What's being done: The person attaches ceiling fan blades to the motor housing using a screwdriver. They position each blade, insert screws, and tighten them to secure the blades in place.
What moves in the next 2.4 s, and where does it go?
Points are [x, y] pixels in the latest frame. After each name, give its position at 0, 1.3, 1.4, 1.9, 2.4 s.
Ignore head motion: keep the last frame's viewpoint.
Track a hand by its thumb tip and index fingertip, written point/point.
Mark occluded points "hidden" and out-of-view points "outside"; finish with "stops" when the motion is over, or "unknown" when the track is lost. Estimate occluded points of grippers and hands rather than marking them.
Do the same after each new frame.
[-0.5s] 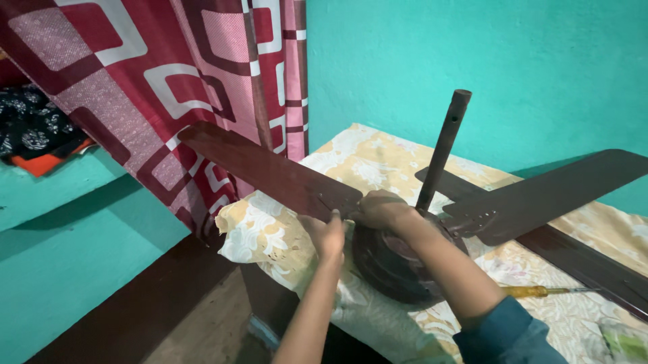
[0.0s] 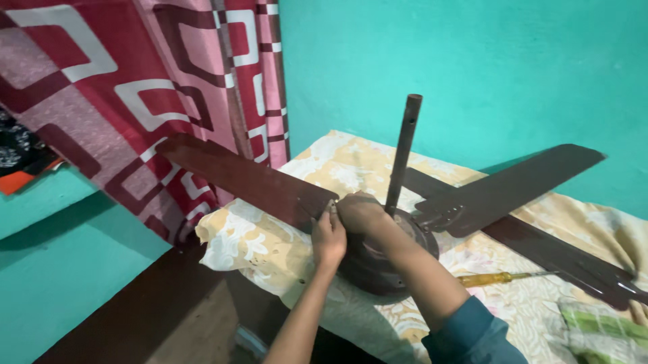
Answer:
left hand: [334, 212]/[333, 203] [368, 212]/[367, 203] [367, 212]/[367, 204] [367, 211]/[365, 202] [369, 209]/[363, 194]
right hand: [339, 212]/[345, 214] [418, 230]/[421, 212] [418, 229]/[421, 212] [415, 227]/[418, 210] [417, 223]/[420, 206]

